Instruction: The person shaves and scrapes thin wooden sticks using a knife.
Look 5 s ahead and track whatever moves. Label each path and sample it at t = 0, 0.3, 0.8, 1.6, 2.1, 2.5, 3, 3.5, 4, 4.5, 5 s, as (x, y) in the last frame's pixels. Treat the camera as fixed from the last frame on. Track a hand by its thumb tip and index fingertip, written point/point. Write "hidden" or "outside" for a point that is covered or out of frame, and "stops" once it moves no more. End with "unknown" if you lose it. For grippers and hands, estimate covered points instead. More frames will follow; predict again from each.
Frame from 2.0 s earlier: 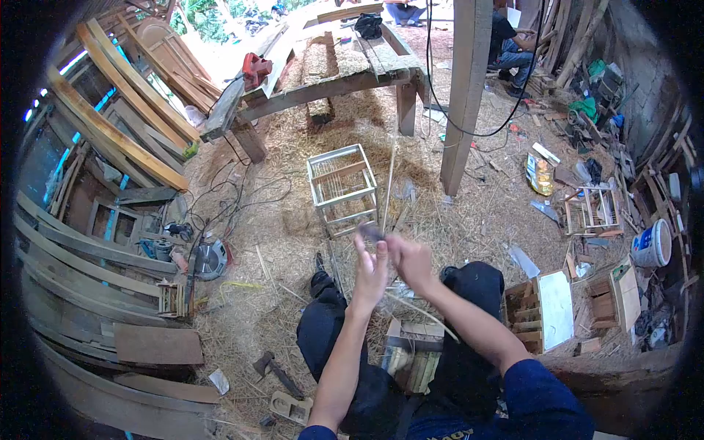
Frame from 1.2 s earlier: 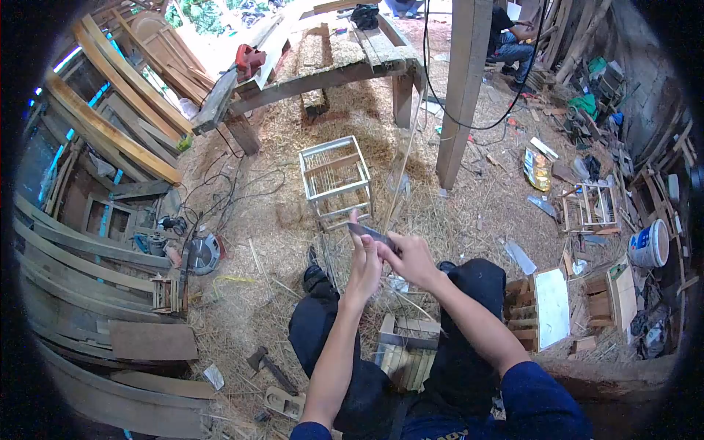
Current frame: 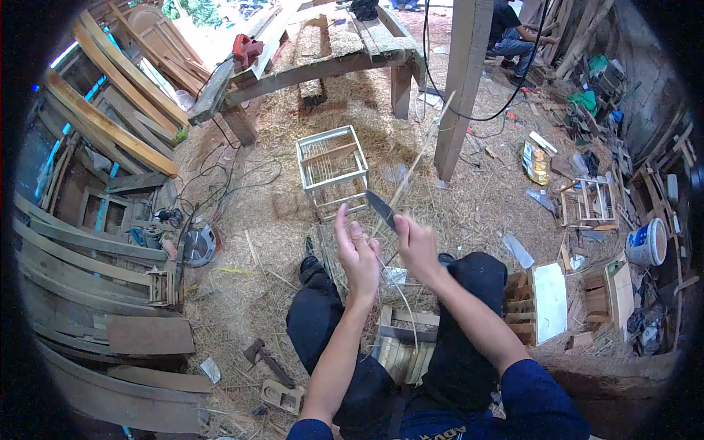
knife with steel blade and dark handle: (387, 214) (386, 216) (378, 223) (377, 222) (383, 208) (380, 213) (366, 228) (365, 226) (374, 230) (388, 214) (388, 206)
long thin wooden stick: (411, 170) (413, 183) (411, 189) (407, 182) (416, 178) (407, 176) (412, 182) (418, 181) (411, 183) stops
left hand: (359, 222)/(348, 205) (353, 223)/(341, 206) (347, 223)/(333, 203) (350, 221)/(337, 204) (342, 218)/(331, 203) (344, 219)/(331, 201) (341, 221)/(331, 202) (337, 219)/(332, 204) (340, 222)/(331, 204) (323, 226)/(319, 204) (331, 231)/(326, 204)
right hand: (399, 217)/(398, 224) (404, 212)/(400, 222) (388, 225)/(387, 231) (372, 230)/(379, 244) (389, 214)/(387, 229) (392, 214)/(389, 227) (368, 233)/(369, 242) (376, 228)/(377, 255) (364, 239)/(379, 246) (397, 214)/(397, 235) (397, 211)/(392, 218)

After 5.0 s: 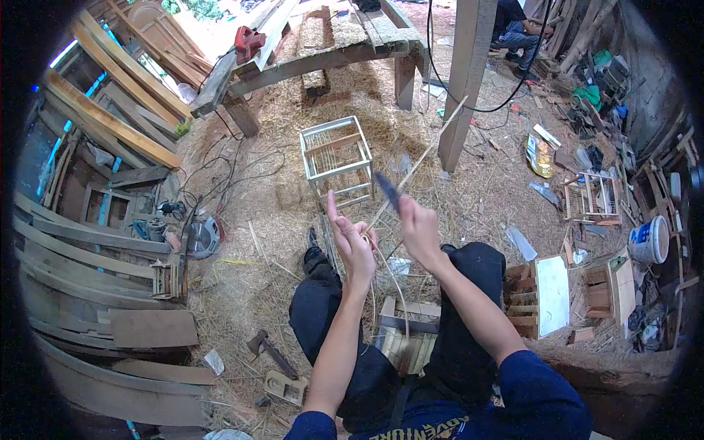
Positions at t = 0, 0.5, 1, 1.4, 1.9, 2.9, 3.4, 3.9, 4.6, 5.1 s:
knife with steel blade and dark handle: (393, 196) (373, 224) (381, 212) (382, 215) (389, 201) (417, 181) (417, 187) (427, 183) (377, 234) (409, 190)
long thin wooden stick: (414, 168) (413, 189) (421, 161) (423, 162) (415, 166) (428, 174) (412, 174) (418, 171) (388, 154) (399, 168)
left hand: (336, 219)/(330, 193) (330, 222)/(328, 193) (333, 210)/(341, 195) (344, 210)/(367, 212) (346, 214)/(364, 220) (388, 228)/(390, 230) (404, 240)/(408, 244) (416, 246)/(420, 257) (379, 239)/(381, 232) (400, 258)/(400, 265)
right hand: (401, 200)/(396, 208) (384, 222)/(383, 232) (390, 214)/(389, 223) (394, 213)/(391, 221) (398, 203)/(396, 209) (414, 189)/(408, 200) (409, 196)/(405, 205) (417, 192)/(409, 198) (389, 238)/(380, 222) (423, 199)/(416, 189)

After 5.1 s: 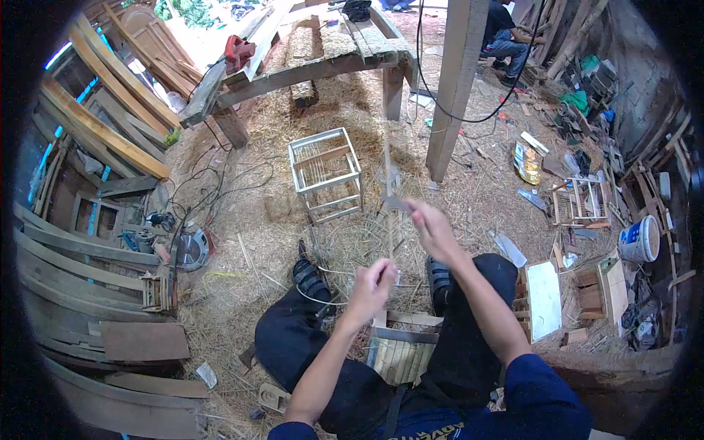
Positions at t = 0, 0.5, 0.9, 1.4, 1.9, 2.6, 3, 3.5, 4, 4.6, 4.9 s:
knife with steel blade and dark handle: (399, 203) (366, 249) (380, 250) (392, 206) (397, 199) (374, 212) (369, 228) (377, 228) (397, 193) (413, 169) (420, 167)
long thin wooden stick: (389, 181) (378, 174) (384, 182) (388, 190) (396, 185) (367, 192) (379, 190) (385, 199) (382, 192) (388, 197) (388, 204)
left hand: (392, 270)/(392, 278) (370, 254)/(374, 255) (374, 263)/(373, 271) (379, 269)/(377, 277) (384, 278)/(384, 274) (386, 238)/(389, 235) (373, 233)/(380, 240) (364, 254)/(365, 258) (358, 250)/(360, 249) (362, 257)/(361, 256) (361, 262)/(360, 263)
right hand: (414, 213)/(406, 202) (375, 255)/(368, 238) (387, 254)/(384, 236) (397, 218)/(395, 206) (401, 207)/(388, 209) (381, 220)/(376, 217) (380, 234)/(379, 220) (385, 238)/(386, 223) (393, 208)/(397, 194) (415, 187)/(419, 184) (424, 181)/(429, 176)

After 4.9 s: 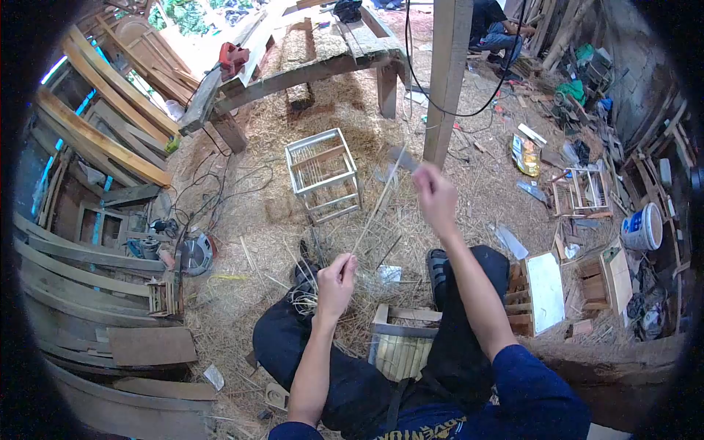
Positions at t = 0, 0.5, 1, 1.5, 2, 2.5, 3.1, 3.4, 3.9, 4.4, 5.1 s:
knife with steel blade and dark handle: (409, 163) (352, 250) (355, 243) (363, 232) (439, 148) (401, 189) (372, 231) (357, 241) (373, 217) (370, 221) (373, 229)
long thin wooden stick: (380, 200) (374, 187) (369, 194) (381, 196) (391, 213) (368, 210) (337, 215) (334, 235) (356, 276) (367, 277) (364, 284)
left hand: (355, 258)/(354, 260) (352, 252)/(356, 243) (356, 246)/(361, 237) (359, 251)/(364, 255) (350, 271)/(353, 271) (351, 240)/(354, 237) (336, 231)/(326, 221) (319, 219)/(330, 219) (353, 224)/(360, 220) (369, 232)/(378, 231) (372, 246)/(374, 237)
right hand: (414, 176)/(419, 171) (356, 258)/(358, 243) (360, 250)/(362, 230) (378, 228)/(382, 216) (424, 170)/(430, 168) (393, 201)/(405, 181) (367, 243)/(374, 253) (353, 252)/(359, 264) (378, 227)/(377, 212) (382, 227)/(379, 215) (382, 232)/(380, 220)

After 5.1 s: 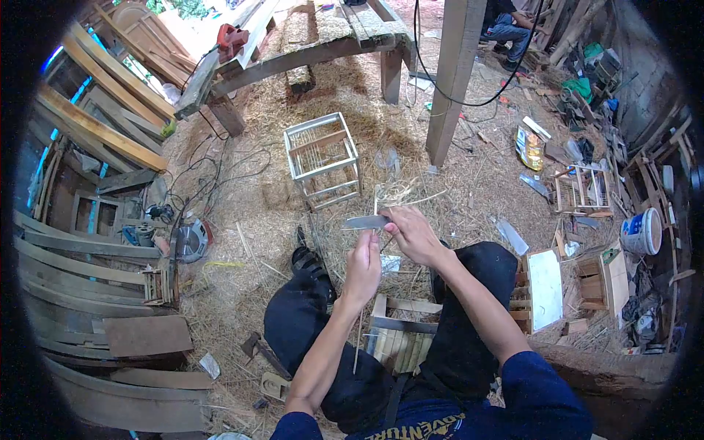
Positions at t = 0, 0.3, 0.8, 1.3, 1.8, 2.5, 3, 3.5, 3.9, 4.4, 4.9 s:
knife with steel blade and dark handle: (376, 221) (380, 215) (369, 206) (370, 204) (360, 213) (380, 212) (371, 208) (365, 228) (384, 215) (368, 223) (362, 225)
long thin wooden stick: (365, 279) (364, 290) (359, 279) (353, 281) (355, 283) (359, 287) (361, 289) (361, 295) (365, 300) (369, 290) (359, 298)
left hand: (375, 240)/(376, 230) (372, 240)/(376, 246) (360, 220)/(367, 215) (352, 221)/(364, 222) (358, 222)/(367, 233) (365, 232)/(374, 247) (360, 225)/(368, 239) (359, 230)/(367, 250) (367, 232)/(375, 250) (356, 225)/(364, 233) (356, 228)/(363, 236)
right hand: (385, 225)/(383, 212) (391, 219)/(391, 212) (379, 216)/(371, 203) (380, 222)/(377, 213) (381, 225)/(379, 211) (395, 219)/(395, 205) (388, 215)/(383, 228) (379, 233)/(378, 223) (393, 227)/(394, 212) (376, 223)/(373, 225) (373, 230)/(371, 222)

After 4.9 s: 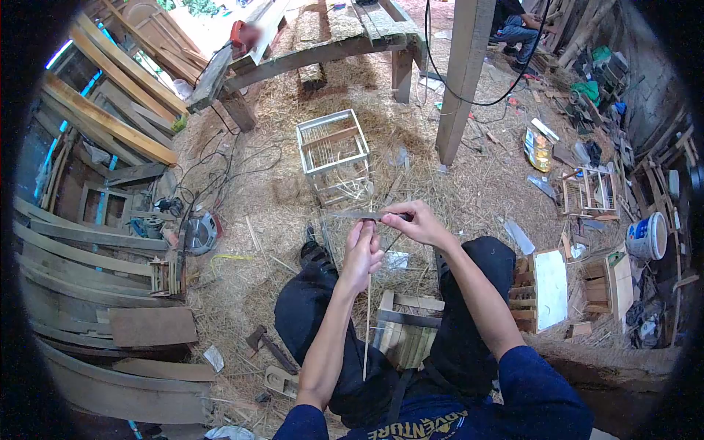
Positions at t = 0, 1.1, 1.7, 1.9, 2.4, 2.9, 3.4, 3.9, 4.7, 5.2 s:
knife with steel blade and dark handle: (373, 217) (378, 217) (380, 220) (387, 218) (391, 214) (378, 222) (382, 223) (398, 209) (381, 218) (372, 217)
long thin wooden stick: (368, 288) (371, 284) (370, 290) (375, 287) (374, 299) (367, 292) (373, 289) (383, 289) (367, 282) (373, 280)
left hand: (368, 219)/(374, 227) (368, 217)/(374, 224) (378, 224)/(383, 231) (378, 225)/(385, 234) (373, 231)/(378, 238) (367, 223)/(372, 232) (378, 226)/(384, 235) (381, 221)/(386, 226) (353, 218)/(358, 216) (362, 221)/(370, 218)
right hand: (384, 222)/(382, 215) (385, 215)/(384, 216) (393, 226)/(393, 217) (398, 227)/(402, 214) (401, 217)/(400, 228) (384, 225)/(381, 225) (395, 227)/(395, 218) (405, 212)/(406, 218) (391, 225)/(395, 221) (382, 224)/(386, 221)

